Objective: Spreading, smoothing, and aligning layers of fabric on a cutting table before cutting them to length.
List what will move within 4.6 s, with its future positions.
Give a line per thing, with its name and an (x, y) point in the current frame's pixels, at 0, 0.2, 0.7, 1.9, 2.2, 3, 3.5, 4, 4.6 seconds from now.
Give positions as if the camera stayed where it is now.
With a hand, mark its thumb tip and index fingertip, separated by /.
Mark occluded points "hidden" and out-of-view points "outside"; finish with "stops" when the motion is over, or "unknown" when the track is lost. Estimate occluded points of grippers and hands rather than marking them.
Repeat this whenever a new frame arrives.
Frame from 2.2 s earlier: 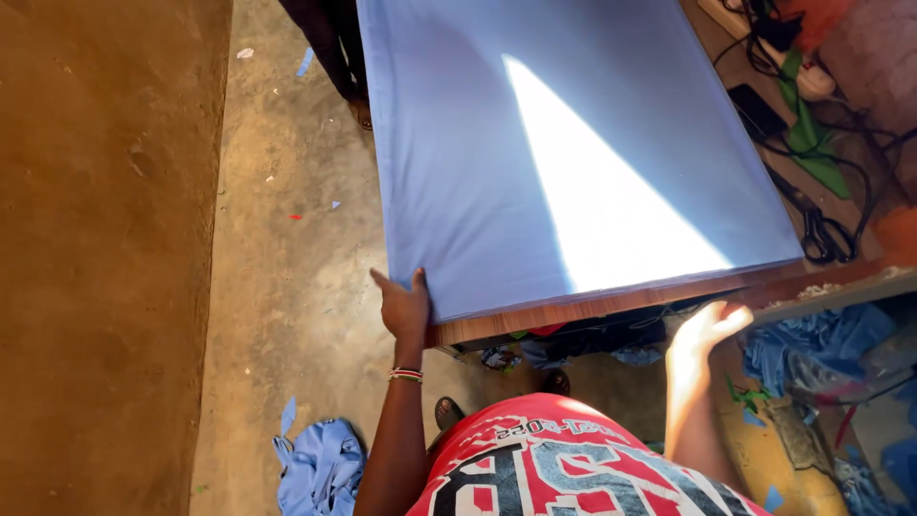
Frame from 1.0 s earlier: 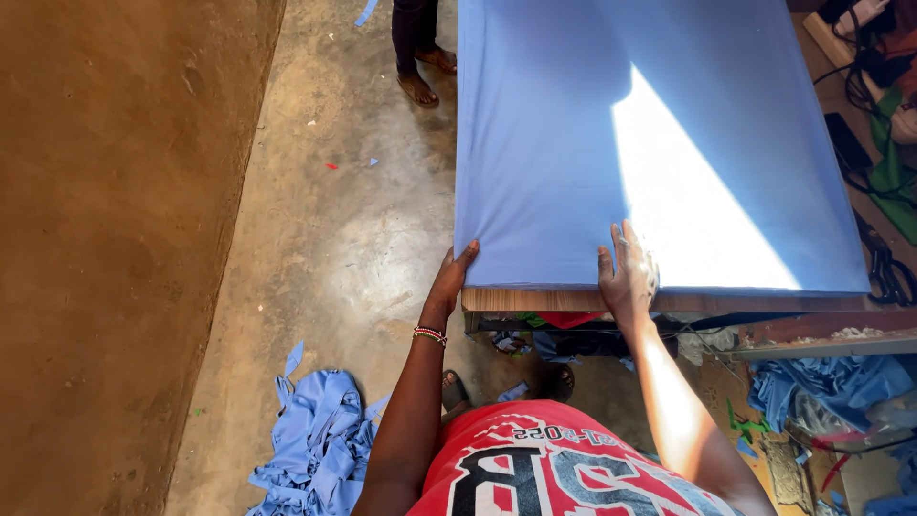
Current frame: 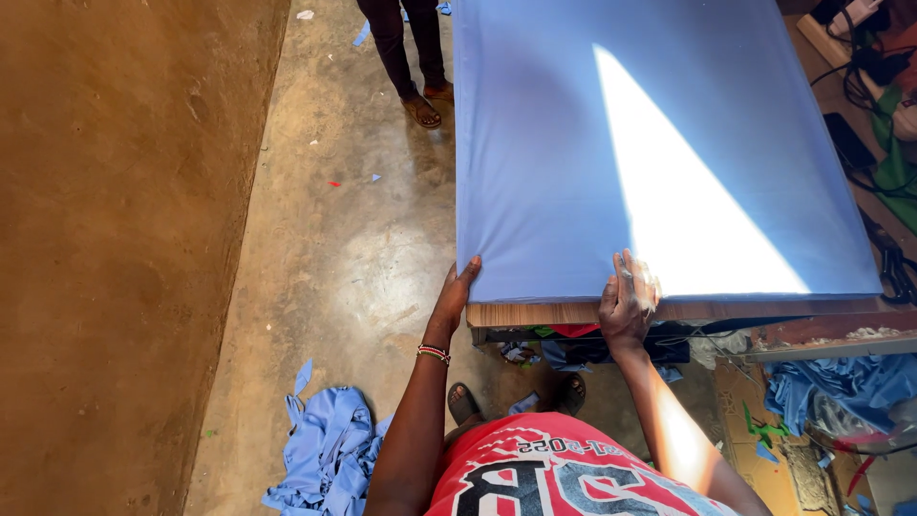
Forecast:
stack of light blue fabric layers: (645, 143) (643, 146) (644, 144) (640, 137) (636, 143) (627, 140) (625, 129) (618, 123) (623, 120)

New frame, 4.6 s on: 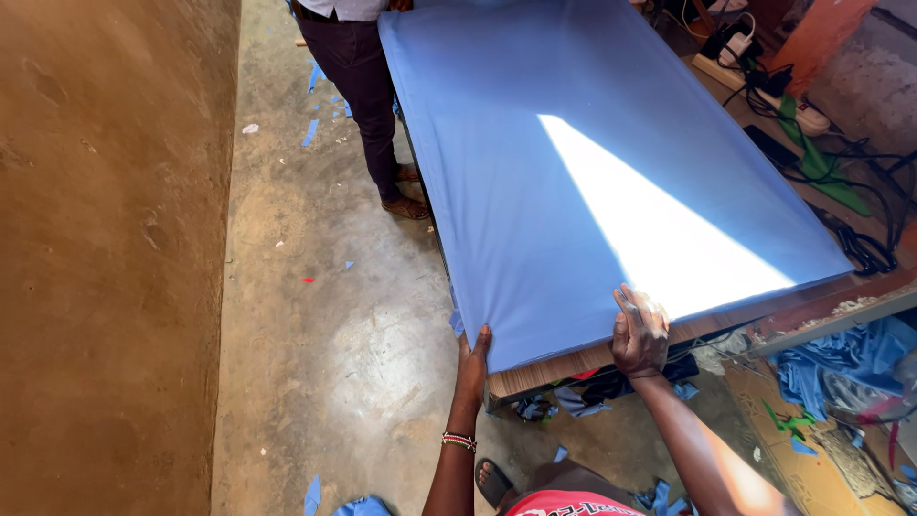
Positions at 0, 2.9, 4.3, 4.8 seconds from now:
light blue fabric sheet: hidden hidden (291, 397) (359, 404)
left hand: (489, 312)/(470, 314) outside (379, 483)/(368, 445) outside
right hand: (620, 314)/(612, 292) outside (322, 460)/(331, 444) (490, 512)/(491, 503)

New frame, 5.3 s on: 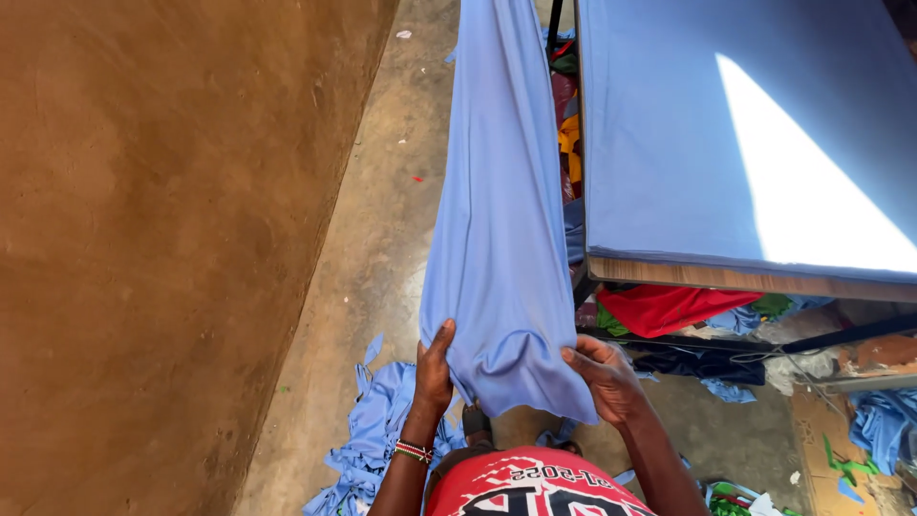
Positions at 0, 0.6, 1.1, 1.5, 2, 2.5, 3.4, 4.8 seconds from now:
light blue fabric sheet: (502, 215) (477, 204) (486, 198) (507, 212) (503, 196) (505, 144) (531, 191) (502, 172)
left hand: (449, 325)/(447, 319) (501, 320)/(485, 318) (451, 330)/(444, 321) (404, 307)/(416, 304) (424, 310)/(421, 295) (440, 283)/(450, 286) (508, 295)/(513, 304) (535, 335)/(542, 344)
right hand: (568, 354)/(559, 347) (509, 356)/(529, 360) (565, 337)/(576, 328) (671, 325)/(665, 338) (653, 319)/(651, 317) (610, 316)/(614, 314) (579, 332)/(581, 336) (544, 340)/(546, 332)

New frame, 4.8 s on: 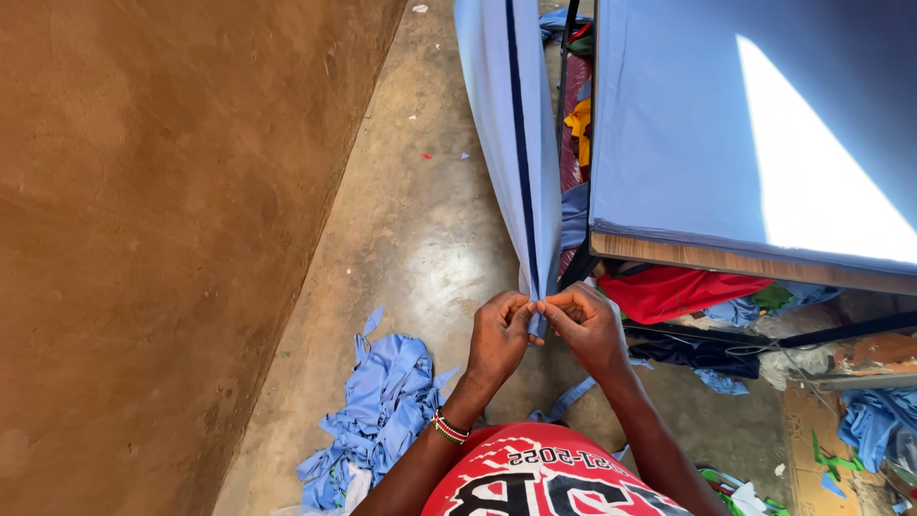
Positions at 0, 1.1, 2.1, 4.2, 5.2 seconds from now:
light blue fabric sheet: (512, 136) (518, 144) (529, 195) (512, 116) (738, 70)
left hand: (534, 301)/(540, 310) (541, 303)/(546, 311) (533, 298)/(546, 310) (243, 229)/(246, 222) (547, 197)/(545, 201)
right hand: (543, 306)/(545, 299) (549, 316)/(549, 310) (546, 313)/(547, 306) (734, 254)/(746, 272) outside

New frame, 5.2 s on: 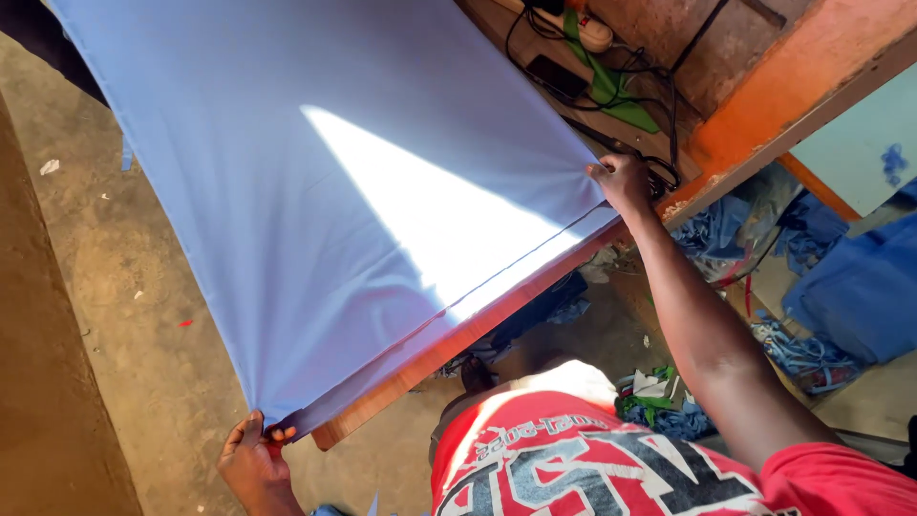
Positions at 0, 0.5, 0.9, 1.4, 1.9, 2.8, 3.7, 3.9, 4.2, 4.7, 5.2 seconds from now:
light blue fabric sheet: (322, 165) (362, 151) (379, 161) (383, 181) (389, 193) (392, 148) (408, 107) (413, 109) (391, 123) (409, 102) (389, 113)
left hand: (258, 414)/(259, 421) (256, 416)/(258, 421) (262, 428)/(263, 429) (265, 439)/(263, 436) (276, 391)/(254, 399) (412, 289)/(372, 275) (590, 183)/(571, 186) (585, 181)/(577, 186) (575, 183)/(570, 188) (589, 169)/(578, 181) (595, 166)/(578, 180)
right hand: (588, 167)/(598, 164) (596, 172)/(599, 173) (600, 176)/(607, 175) (604, 189)/(613, 189) (607, 189)/(616, 188) (614, 201)/(607, 186) (610, 196)/(605, 187) (612, 198)/(605, 183) (614, 176)/(611, 167) (601, 188)/(598, 174) (604, 192)/(597, 180)

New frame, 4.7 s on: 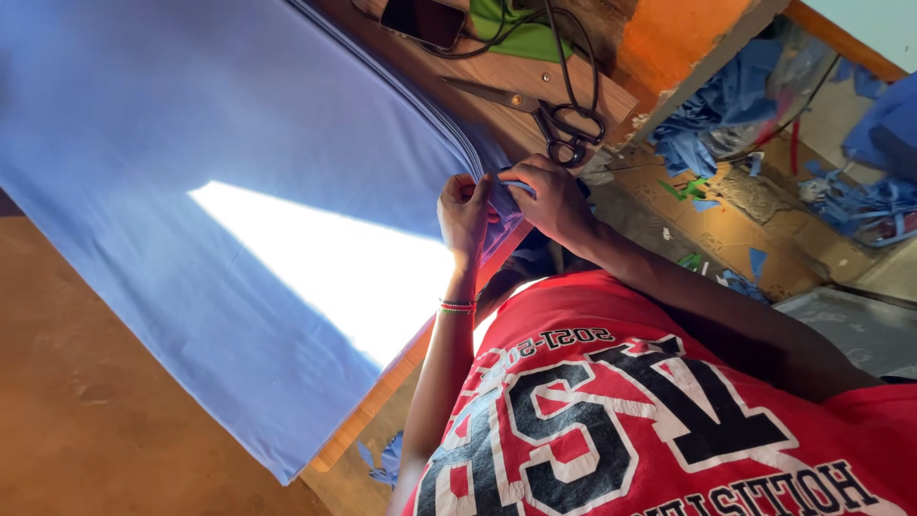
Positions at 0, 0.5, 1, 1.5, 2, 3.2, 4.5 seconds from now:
light blue fabric sheet: (244, 201) (234, 215) (220, 210) (228, 198) (224, 214) (229, 197) (230, 199)
left hand: (489, 174)/(484, 187) (492, 171)/(482, 188) (492, 177)/(485, 191) (476, 181)/(469, 197) (482, 181)/(473, 201) stops
right hand: (512, 187)/(502, 175) (510, 201)/(500, 186) (525, 176)/(524, 169) (483, 180)/(483, 173) (495, 173)/(492, 176) (485, 177)/(489, 170) (494, 177)/(495, 173)

